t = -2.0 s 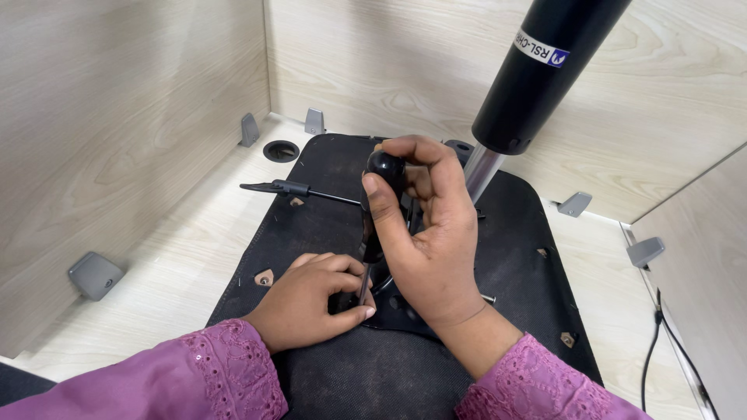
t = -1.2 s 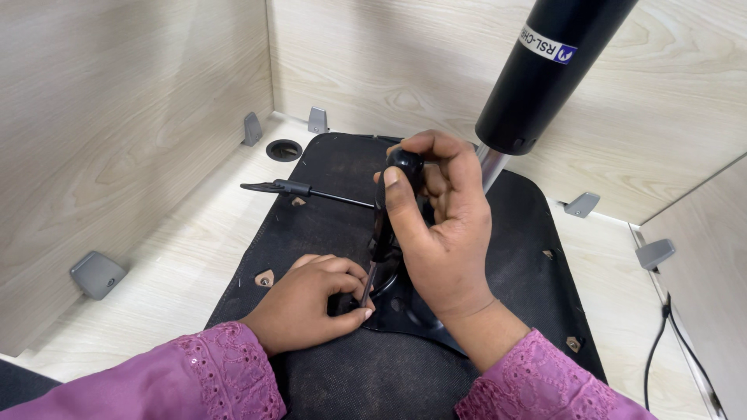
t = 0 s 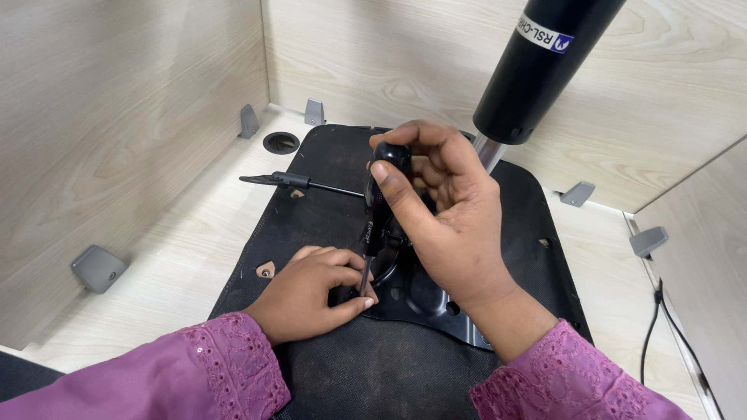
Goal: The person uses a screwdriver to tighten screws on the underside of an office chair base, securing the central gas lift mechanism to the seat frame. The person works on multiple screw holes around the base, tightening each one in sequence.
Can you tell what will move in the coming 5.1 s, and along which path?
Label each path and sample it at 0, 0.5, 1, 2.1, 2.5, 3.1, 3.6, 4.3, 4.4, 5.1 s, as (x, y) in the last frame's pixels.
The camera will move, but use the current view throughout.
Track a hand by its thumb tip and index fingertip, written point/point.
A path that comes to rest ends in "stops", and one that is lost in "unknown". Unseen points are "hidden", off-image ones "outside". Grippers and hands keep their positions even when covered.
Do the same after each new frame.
black-handled screwdriver: (378, 212) (367, 216) (384, 219) (369, 217) (389, 210) (388, 211) (397, 221) (394, 227) (395, 234) (395, 219)
left hand: (370, 306)/(368, 304) (372, 315)/(350, 306) (372, 311)/(355, 303) (372, 312)/(358, 302) (372, 314)/(351, 305) (374, 314)/(357, 305) (374, 312)/(356, 305) (374, 311)/(364, 301) (381, 305)/(382, 273) (380, 271)/(376, 271)
right hand: (380, 172)/(391, 141) (363, 185)/(378, 150) (367, 176)/(403, 148) (364, 179)/(377, 148) (359, 195)/(403, 152) (371, 186)/(410, 147) (370, 182)/(414, 154) (375, 184)/(407, 147) (385, 183)/(400, 137) (462, 251)/(458, 219)

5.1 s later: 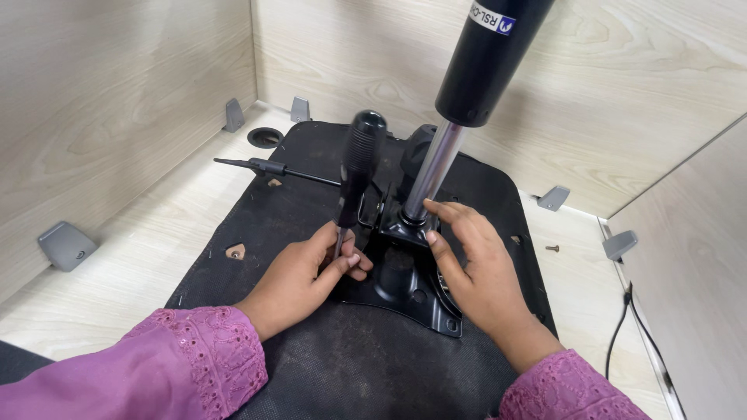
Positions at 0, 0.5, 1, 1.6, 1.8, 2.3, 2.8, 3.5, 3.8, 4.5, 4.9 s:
black-handled screwdriver: (354, 187) (444, 268) (494, 265) (459, 259) (457, 257) (449, 292) stops
left hand: (353, 255)/(349, 255) (371, 273)/(375, 249) (376, 306)/(383, 263) (371, 303)/(376, 269) (373, 304)/(374, 272) (371, 302)/(381, 275) (396, 297)/(412, 265) (406, 298)/(424, 263) (409, 296)/(430, 263) (408, 285)/(429, 254) (401, 294)/(422, 261)
right hand: (429, 235)/(428, 205) (439, 222)/(453, 186) (490, 187)/(503, 180) (445, 221)/(467, 194) (458, 245)/(468, 201) (477, 239)/(482, 218) (533, 245)/(541, 224) (504, 252)/(518, 223) (508, 254)/(519, 232) (503, 260)/(503, 242) (502, 266)/(502, 242)

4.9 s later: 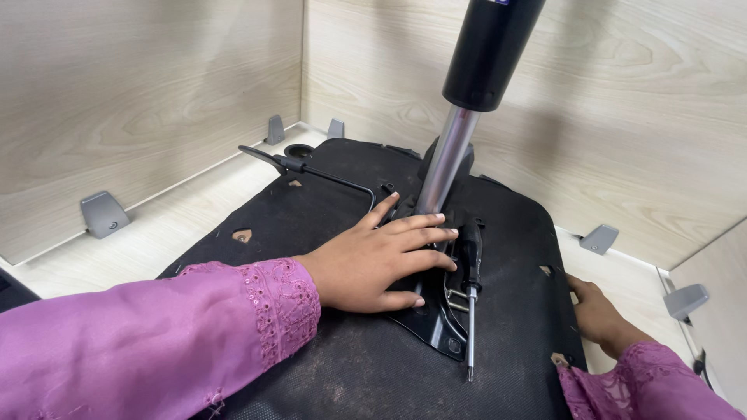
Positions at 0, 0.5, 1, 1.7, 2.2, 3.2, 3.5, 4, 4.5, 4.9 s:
black-handled screwdriver: (473, 280) (473, 280) (473, 280) (473, 280) (473, 280) (458, 274) (477, 275) (502, 281) (485, 236) (485, 236)
silver screw: hidden hidden hidden (482, 248) (453, 250) (464, 272) stops
left hand: (419, 305)/(448, 267) (422, 301)/(446, 268) (424, 298)/(445, 266) (418, 311)/(427, 244) (400, 330)/(413, 256) (392, 334)/(396, 260) (400, 330)/(393, 241) (373, 326)/(393, 238) (355, 322)/(380, 264) (352, 325)/(374, 288)
right hand: (551, 307)/(552, 281) (555, 299)/(559, 285) (562, 291)/(566, 287) (488, 256)/(482, 239) (456, 260)/(456, 243) (481, 270)/(492, 243) (493, 271)/(511, 249) (513, 281)/(506, 267) (469, 281)/(470, 256) (462, 279)/(465, 269)

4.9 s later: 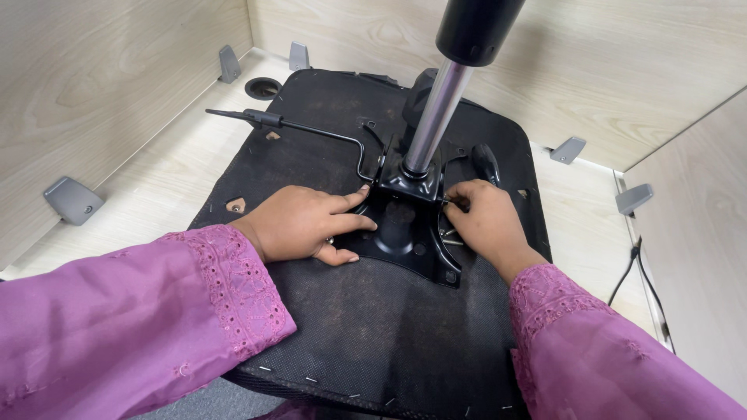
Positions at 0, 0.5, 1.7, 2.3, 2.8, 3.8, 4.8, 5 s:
left hand: (351, 262)/(367, 225) (363, 221)/(363, 161) (363, 169)/(357, 145) (359, 174)/(356, 141) (356, 175)/(353, 139) (384, 257)/(380, 166) (399, 272)/(419, 221) (404, 278)/(421, 244)
right hand: (448, 206)/(449, 196) (443, 187)/(444, 182) (401, 177)/(427, 158) (399, 176)/(424, 157) (398, 172)/(418, 169) (393, 186)/(435, 157) (442, 268)/(450, 259) (449, 277)/(453, 267)

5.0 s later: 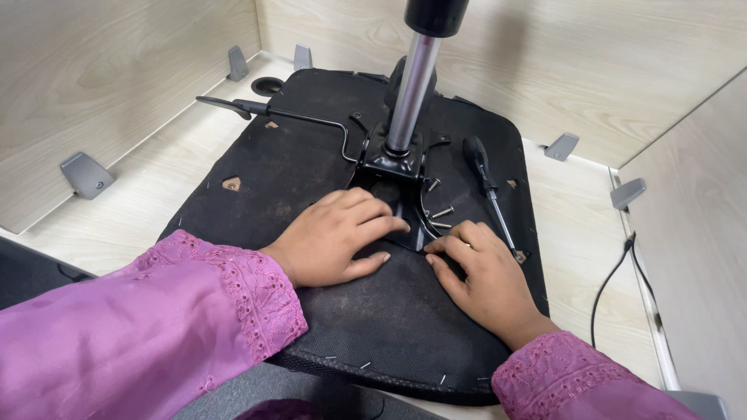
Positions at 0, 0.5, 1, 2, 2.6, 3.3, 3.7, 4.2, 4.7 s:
left hand: (382, 261)/(401, 228) (391, 258)/(409, 244) (401, 263)/(418, 250) (406, 260)/(414, 246) (408, 260)/(415, 245) (406, 259)/(411, 241) (410, 261)/(413, 241) (446, 269)/(431, 248) (438, 266)/(441, 255)
right hand: (429, 261)/(434, 252) (434, 260)/(436, 252) (452, 254)/(434, 249) (433, 255)/(435, 244) (435, 257)/(435, 244) (422, 262)/(451, 255) (428, 251)/(446, 248) (454, 217)/(468, 215) (483, 222)/(501, 191)

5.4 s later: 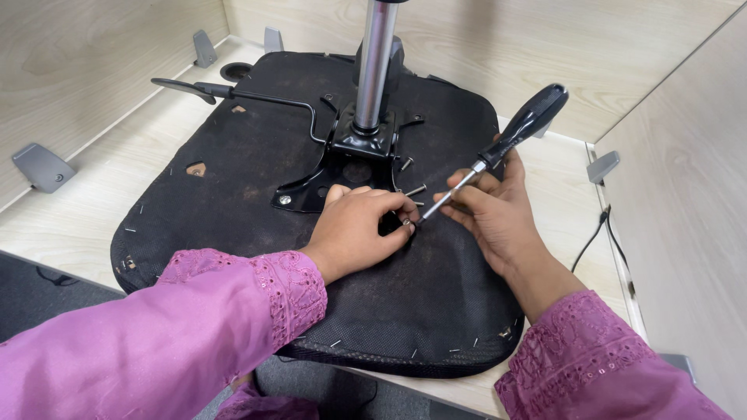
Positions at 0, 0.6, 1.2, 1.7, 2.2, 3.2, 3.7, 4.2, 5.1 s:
black-handled screwdriver: (500, 149) (493, 133) (468, 127) (465, 123) (462, 126) (480, 133) (441, 124) (445, 131) (438, 125)
left hand: (408, 232)/(410, 223) (414, 236)/(409, 226) (411, 234)/(409, 223) (408, 235)/(409, 224) (410, 236)/(409, 226) (410, 235)/(409, 225) (411, 237)/(405, 223) (411, 235)/(414, 224) (420, 221)/(418, 210)
right hand: (455, 188)/(497, 141) (473, 131)/(467, 134) (441, 135)/(438, 130) (432, 143)/(435, 124) (429, 140)/(437, 121) (460, 148)/(460, 129) (433, 138)/(421, 127) (404, 154)/(534, 21) (473, 55)/(459, 27)

